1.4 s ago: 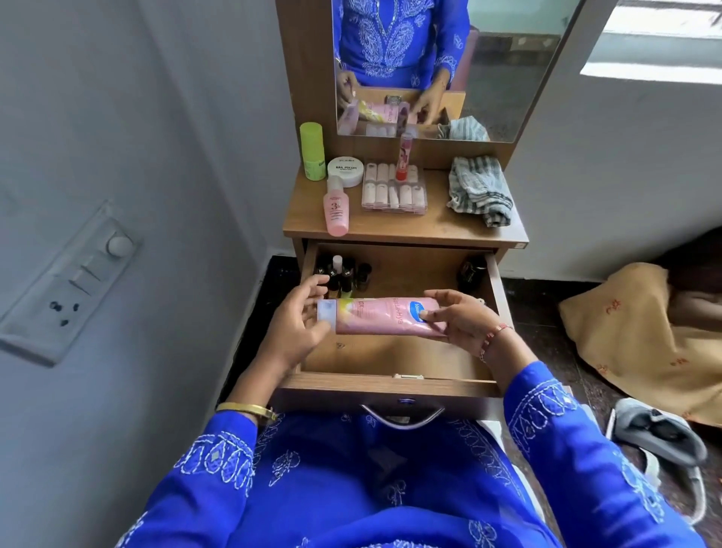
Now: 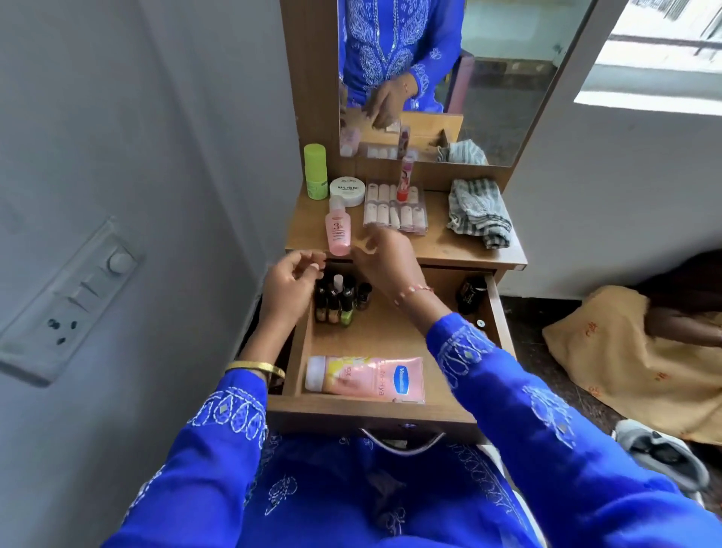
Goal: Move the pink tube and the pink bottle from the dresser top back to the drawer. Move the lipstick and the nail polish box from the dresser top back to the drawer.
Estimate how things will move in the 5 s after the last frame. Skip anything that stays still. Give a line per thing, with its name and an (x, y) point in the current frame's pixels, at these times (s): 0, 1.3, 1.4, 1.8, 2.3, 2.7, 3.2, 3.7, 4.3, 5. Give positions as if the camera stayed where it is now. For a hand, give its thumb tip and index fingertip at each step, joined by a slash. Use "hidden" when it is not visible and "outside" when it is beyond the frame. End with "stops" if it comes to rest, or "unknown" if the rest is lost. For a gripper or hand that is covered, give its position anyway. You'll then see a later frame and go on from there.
small pink bottle: (337, 227) (365, 304) (373, 312) (446, 381) (456, 393) stops
red lipstick tube: (404, 179) (404, 179) (404, 179) (404, 179) (404, 179) (404, 179) (404, 180) (398, 192) (391, 261) (455, 292)
left hand: (312, 267)/(324, 257) (369, 292)/(367, 279) (375, 298)/(375, 284) (361, 321)/(371, 315) (363, 322)/(374, 319) (365, 321)/(376, 317) (364, 219)/(373, 217) (358, 222)/(366, 219) (371, 261)/(379, 262) (386, 317)/(399, 318)
right hand: (352, 247)/(359, 234) (361, 306)/(365, 290) (368, 314)/(371, 298) (443, 385)/(423, 370) (442, 378)/(437, 371) (433, 363)/(426, 359) (413, 178)/(408, 151) (422, 179)/(411, 177) (402, 254)/(406, 245) (461, 285)/(461, 282)

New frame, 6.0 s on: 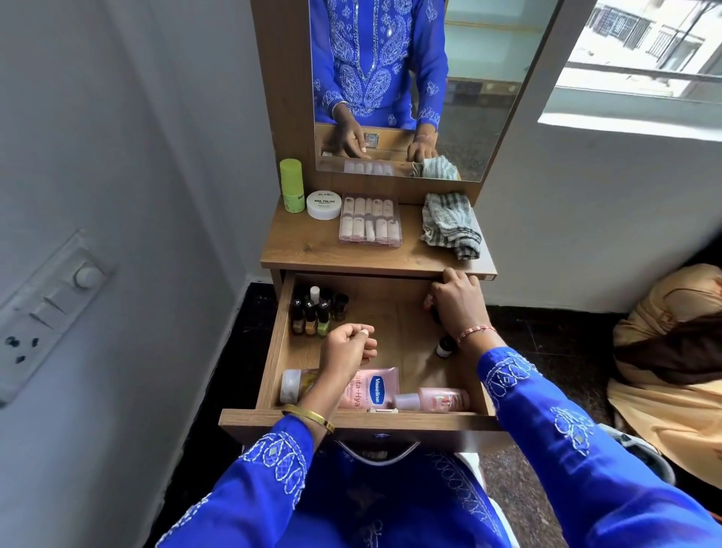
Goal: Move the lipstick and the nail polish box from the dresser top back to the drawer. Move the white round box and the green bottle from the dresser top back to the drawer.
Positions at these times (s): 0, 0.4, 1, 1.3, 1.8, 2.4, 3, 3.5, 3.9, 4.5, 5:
clear nail polish box: (370, 221) (370, 221) (370, 221) (379, 251) (378, 261) (390, 331) (382, 327) (385, 328) (389, 329) (380, 327) (380, 327)
left hand: (363, 331)/(375, 331) (364, 325)/(377, 324) (339, 264)/(351, 262) (340, 270)/(344, 273) (352, 290)/(353, 283) (359, 337)/(363, 348) (359, 346)/(359, 341) (369, 350)/(361, 338) (372, 348)/(365, 333) (345, 311)/(352, 295) (296, 234)/(305, 222)
right hand: (436, 309)/(438, 307) (430, 305)/(433, 301) (376, 267)/(381, 235) (391, 276)/(396, 272) (398, 282)/(407, 268) (405, 346)/(417, 332) (399, 341)/(411, 334) (397, 352)/(410, 344) (397, 353)/(408, 351) (382, 317)/(377, 302) (323, 242)/(323, 209)

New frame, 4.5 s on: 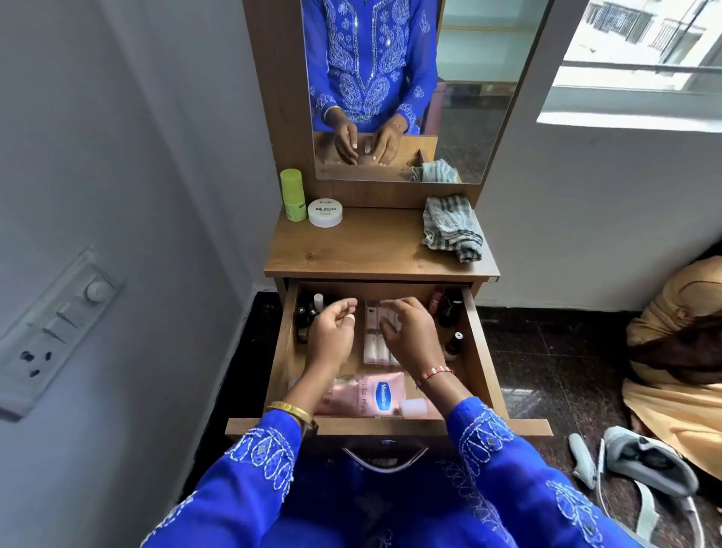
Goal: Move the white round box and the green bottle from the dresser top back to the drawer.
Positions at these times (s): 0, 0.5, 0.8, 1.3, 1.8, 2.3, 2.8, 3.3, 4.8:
white round box: (325, 212) (325, 212) (323, 211) (343, 238) (338, 290) (347, 345) (309, 359) stops
lime green bottle: (293, 194) (293, 194) (293, 194) (293, 194) (293, 194) (293, 194) (293, 194) (293, 194) (295, 215)
left hand: (348, 317)/(355, 301) (298, 242)/(306, 231) (299, 244)/(307, 230) (308, 264)/(316, 251) (327, 292)/(333, 289) (283, 322)/(294, 315) (283, 327)/(294, 319) (284, 327)/(294, 320) (267, 249)/(273, 242)
right hand: (385, 322)/(380, 307) (324, 249)/(324, 217) (324, 245)/(325, 216) (338, 251)/(356, 228) (331, 309)/(349, 276) (356, 340)/(361, 336) (318, 359)/(327, 351) (332, 350)/(324, 354) (295, 203)/(298, 192)

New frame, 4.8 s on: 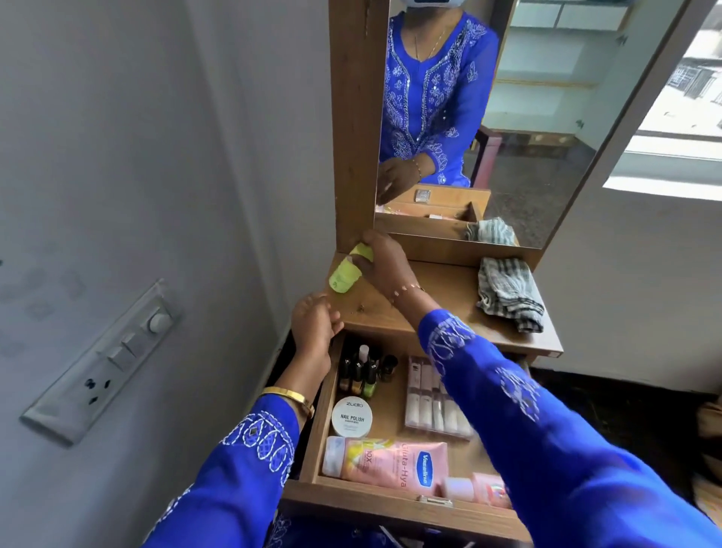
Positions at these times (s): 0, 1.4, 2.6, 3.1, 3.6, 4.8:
lime green bottle: (351, 268) (422, 419) (498, 454) (531, 487) (535, 499) (571, 541)
left hand: (321, 300)/(328, 294) (390, 395)/(401, 388) (403, 409)/(412, 404) (399, 411)/(412, 412) stops
right hand: (354, 257)/(357, 246) (428, 382)/(432, 411) (472, 419)/(488, 395) (504, 449)/(516, 429) (489, 441)/(513, 439) (504, 399)/(509, 399)

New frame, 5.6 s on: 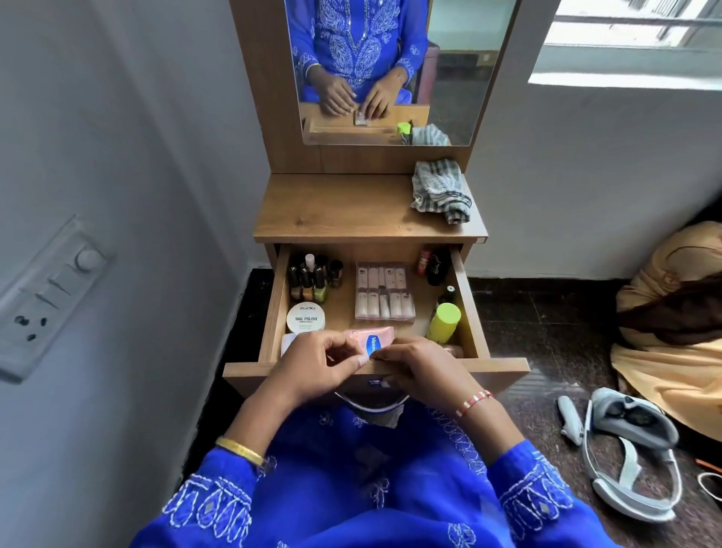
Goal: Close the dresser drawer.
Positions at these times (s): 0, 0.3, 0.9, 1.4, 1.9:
wooden dresser drawer: (372, 316) (370, 296) (371, 282) (372, 292) (371, 270)
left hand: (364, 359)/(366, 357) (355, 330)/(360, 323) (324, 290)/(334, 286) (345, 325)/(337, 314) (348, 278)/(327, 274)
right hand: (383, 374)/(366, 349) (378, 341)/(367, 317) (384, 303)/(387, 286) (387, 325)/(396, 315) (378, 286)/(396, 281)

